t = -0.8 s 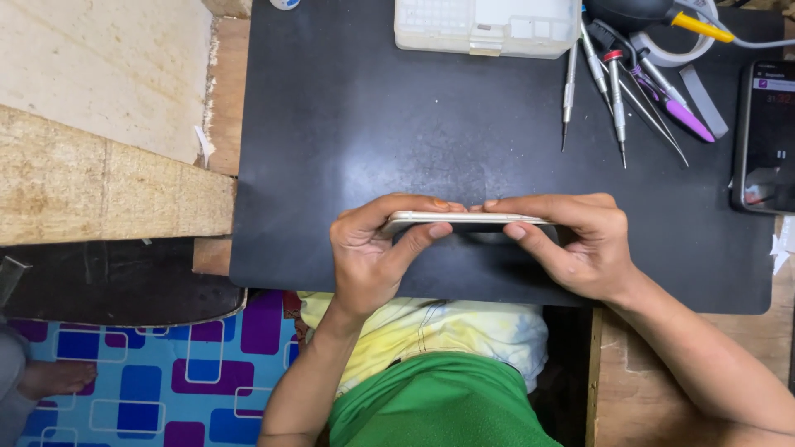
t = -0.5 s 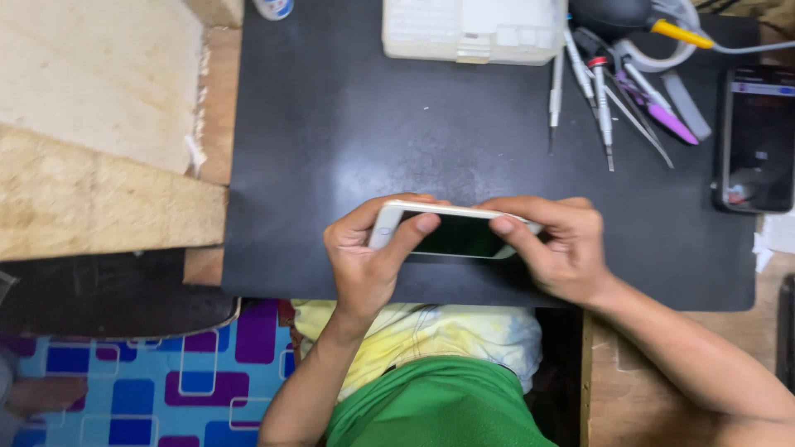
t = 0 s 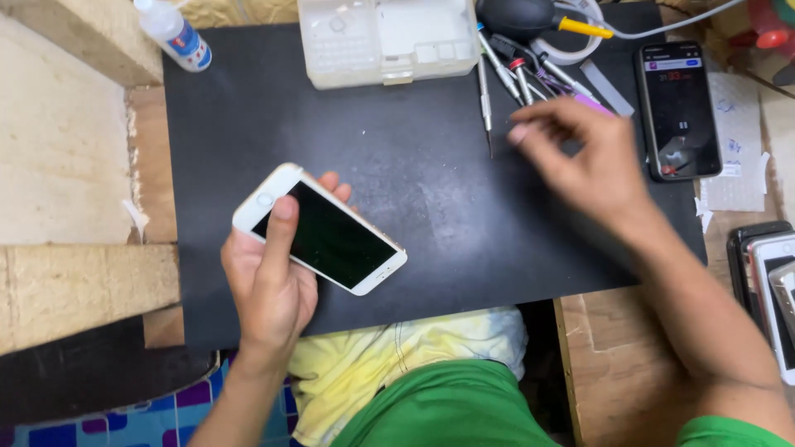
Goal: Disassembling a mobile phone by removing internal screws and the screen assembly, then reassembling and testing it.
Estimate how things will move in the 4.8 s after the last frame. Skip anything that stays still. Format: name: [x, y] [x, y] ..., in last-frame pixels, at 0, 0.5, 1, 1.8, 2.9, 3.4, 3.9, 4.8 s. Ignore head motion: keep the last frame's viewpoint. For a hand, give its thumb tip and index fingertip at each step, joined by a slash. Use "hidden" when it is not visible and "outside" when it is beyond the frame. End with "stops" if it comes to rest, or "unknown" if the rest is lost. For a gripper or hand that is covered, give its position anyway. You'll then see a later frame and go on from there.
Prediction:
white smartphone: [320, 231] [326, 236] [322, 242] [314, 243] [311, 229] [308, 224] [303, 221] [271, 244]
small metal SIM tray: hidden [337, 15] [337, 15] [337, 15] [337, 21] [341, 19] [329, 33] hidden
left hand: [286, 203]/[297, 176] [337, 184]/[332, 168] [341, 191]/[337, 176] [325, 189]/[325, 174] [282, 182]/[288, 170] [274, 175]/[283, 166] [272, 175]/[285, 168] [250, 265]/[246, 228]
right hand: [515, 132]/[514, 120] [364, 134]/[362, 128] [346, 127]/[366, 125] [348, 127]/[361, 119] [347, 23]/[345, 6] [345, 21]/[349, 14] [327, 25]/[332, 28] [414, 197]/[406, 189]

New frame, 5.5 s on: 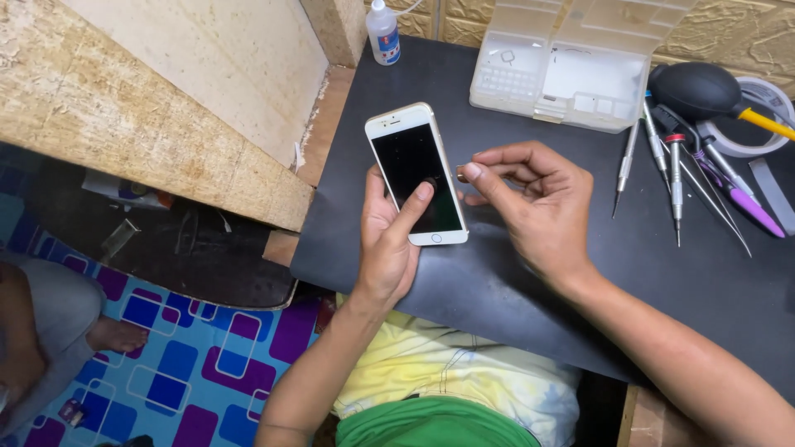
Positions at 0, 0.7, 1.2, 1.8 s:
white smartphone: [416, 175] [421, 178] [442, 169] [448, 163]
small metal SIM tray: [461, 173] [465, 170] [488, 161] hidden
left hand: [429, 186]/[409, 160] [431, 189]/[405, 159] [457, 182]/[428, 145] [456, 165]/[438, 128]
right hand: [470, 168]/[479, 156] [467, 171]/[479, 159] [492, 165]/[502, 149] [496, 173]/[489, 154]

